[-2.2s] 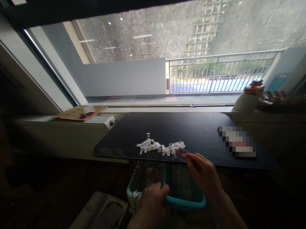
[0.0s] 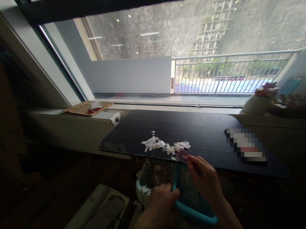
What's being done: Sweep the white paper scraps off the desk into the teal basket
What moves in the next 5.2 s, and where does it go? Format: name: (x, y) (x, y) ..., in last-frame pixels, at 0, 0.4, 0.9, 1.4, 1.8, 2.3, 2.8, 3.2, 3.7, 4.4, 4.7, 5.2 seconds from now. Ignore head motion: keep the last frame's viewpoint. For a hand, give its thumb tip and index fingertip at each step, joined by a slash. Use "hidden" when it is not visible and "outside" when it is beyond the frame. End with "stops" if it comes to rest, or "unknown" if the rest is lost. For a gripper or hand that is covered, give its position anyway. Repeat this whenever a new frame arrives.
teal plastic basket: (192, 194) (192, 194) (193, 194) (193, 195) (191, 191) (188, 186) stops
pink transparent protractor: (183, 156) (178, 156) (188, 155) (180, 160) (192, 155) (191, 148) (195, 152) (195, 155) (192, 146) (193, 155) (196, 143) (194, 145)
left hand: (176, 211)/(176, 201) (177, 211)/(176, 202) (177, 211)/(177, 202) (177, 211)/(176, 201) (172, 207)/(173, 200) (170, 203)/(171, 196) stops
right hand: (191, 162)/(186, 159) (186, 160)/(181, 159) (194, 163)/(190, 159) (189, 165)/(184, 162) (198, 159)/(194, 157) (198, 155)/(193, 153) (201, 156)/(196, 153) (200, 158)/(195, 156) (199, 154)/(194, 151) (202, 162)/(196, 159) (201, 148)/(197, 145) (200, 150)/(196, 148)

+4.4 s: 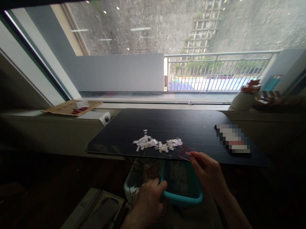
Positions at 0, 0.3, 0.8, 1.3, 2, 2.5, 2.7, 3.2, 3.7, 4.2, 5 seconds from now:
pink transparent protractor: (185, 152) (188, 140) (186, 142) (187, 145) (193, 143) (189, 144) (186, 146) (190, 147) (194, 146) stops
right hand: (194, 158)/(189, 156) (193, 145)/(189, 142) (192, 147)/(188, 144) (192, 148)/(188, 147) (196, 145)/(193, 144) (194, 146)/(190, 145) (192, 148)/(188, 148) (194, 150)/(190, 148) (199, 150)/(195, 148) (198, 152)/(194, 150) (196, 152)/(192, 150)

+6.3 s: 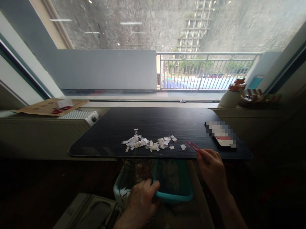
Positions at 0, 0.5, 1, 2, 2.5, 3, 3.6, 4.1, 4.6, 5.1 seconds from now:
teal plastic basket: (173, 181) (173, 180) (173, 181) (174, 180) (174, 182) (174, 181) (174, 181) (174, 180) (174, 180) (190, 197)
pink transparent protractor: (194, 147) (187, 150) (197, 148) (189, 144) (183, 149) (185, 150) (181, 145) (184, 155) (184, 151) (181, 146)
white paper scrap: (183, 147) (182, 147) (175, 148) (175, 148) (172, 150) (175, 149) stops
left hand: (154, 197)/(157, 191) (154, 197)/(158, 191) (154, 197)/(157, 191) (155, 197)/(158, 191) (156, 197)/(158, 192) (156, 197)/(158, 192) (156, 197)/(158, 192) (156, 198)/(158, 192) (156, 197)/(158, 192) (169, 217)/(168, 209)
right hand: (198, 153)/(196, 150) (195, 156)/(193, 155) (199, 152)/(201, 146) (191, 148)/(191, 148) (188, 153)/(188, 154) (190, 155)/(189, 155) (184, 151)/(184, 151) (190, 160)/(189, 161) (190, 157)/(188, 157) (187, 151)/(186, 150)

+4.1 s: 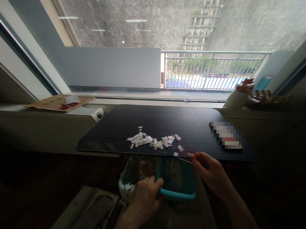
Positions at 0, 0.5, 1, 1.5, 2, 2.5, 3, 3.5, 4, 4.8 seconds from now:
teal plastic basket: (176, 179) (177, 179) (193, 196) (199, 195) (191, 191) (181, 192) (181, 190) (194, 193) (207, 197) (179, 189)
pink transparent protractor: (188, 155) (188, 151) (185, 145) (181, 148) (189, 146) (192, 149) (194, 150) (189, 149) (190, 153) (182, 144)
left hand: (159, 195)/(161, 189) (159, 194)/(161, 189) (172, 215)/(170, 207) (182, 215)/(179, 204) (171, 208)/(169, 202) (158, 217)/(160, 208) (154, 213)/(158, 206) (173, 213)/(172, 205) (191, 223)/(186, 205) (155, 215)/(157, 207)
right hand: (194, 159)/(193, 161) (194, 156)/(192, 157) (191, 150)/(190, 150) (189, 151)/(188, 154) (194, 151)/(193, 152) (199, 152)/(197, 152) (199, 154)/(198, 156) (195, 152)/(193, 152) (196, 158)/(195, 160) (187, 147)/(185, 149)

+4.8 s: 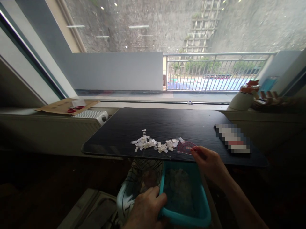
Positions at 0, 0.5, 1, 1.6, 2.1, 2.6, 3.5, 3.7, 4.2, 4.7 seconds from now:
teal plastic basket: (184, 194) (192, 196) (208, 202) (186, 197) (185, 195) (185, 196) (180, 190) (182, 191) stops
pink transparent protractor: (186, 148) (191, 149) (188, 156) (188, 149) (190, 147) (189, 149) (182, 156) (186, 160) (191, 144) (192, 147)
left hand: (160, 221)/(162, 212) (171, 217)/(171, 209) (191, 226)/(187, 210) (162, 215)/(164, 209) (161, 217)/(163, 211) (158, 217)/(161, 210) (156, 210)/(160, 205) (158, 209)/(161, 205) (158, 211)/(161, 206) (160, 212)/(162, 208)
right hand: (191, 151)/(190, 152) (197, 155)/(195, 154) (196, 163)/(192, 162) (194, 154)/(192, 154) (195, 153)/(192, 153) (197, 155)/(194, 155) (190, 161)/(187, 161) (194, 165)/(191, 166) (198, 150)/(196, 149) (200, 152)/(198, 152)

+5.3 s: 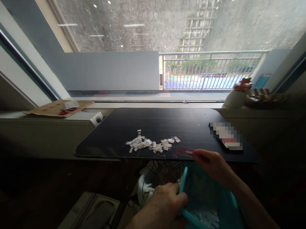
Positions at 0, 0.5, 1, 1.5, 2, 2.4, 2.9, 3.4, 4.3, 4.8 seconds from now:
teal plastic basket: (206, 200) (202, 199) (178, 193) (180, 193) (180, 194) (181, 194) (181, 194) (181, 194) (203, 197) (203, 198)
pink transparent protractor: (185, 152) (182, 151) (178, 144) (187, 145) (176, 144) (181, 145) (176, 144) (180, 146) (181, 144) (187, 142)
left hand: (185, 225)/(183, 212) (181, 221)/(179, 207) (154, 216)/(154, 209) (155, 217)/(157, 209) (155, 217)/(159, 207) (156, 218)/(159, 210) (156, 220)/(159, 210) (157, 221)/(158, 211) (183, 224)/(181, 207) (184, 225)/(181, 208)
right hand: (193, 156)/(191, 157) (191, 156)/(188, 157) (183, 148)/(182, 151) (192, 150)/(190, 151) (183, 150)/(181, 151) (187, 149)/(185, 151) (183, 149)/(181, 150) (187, 152)/(185, 153) (188, 150)/(186, 151) (192, 147)/(190, 147)

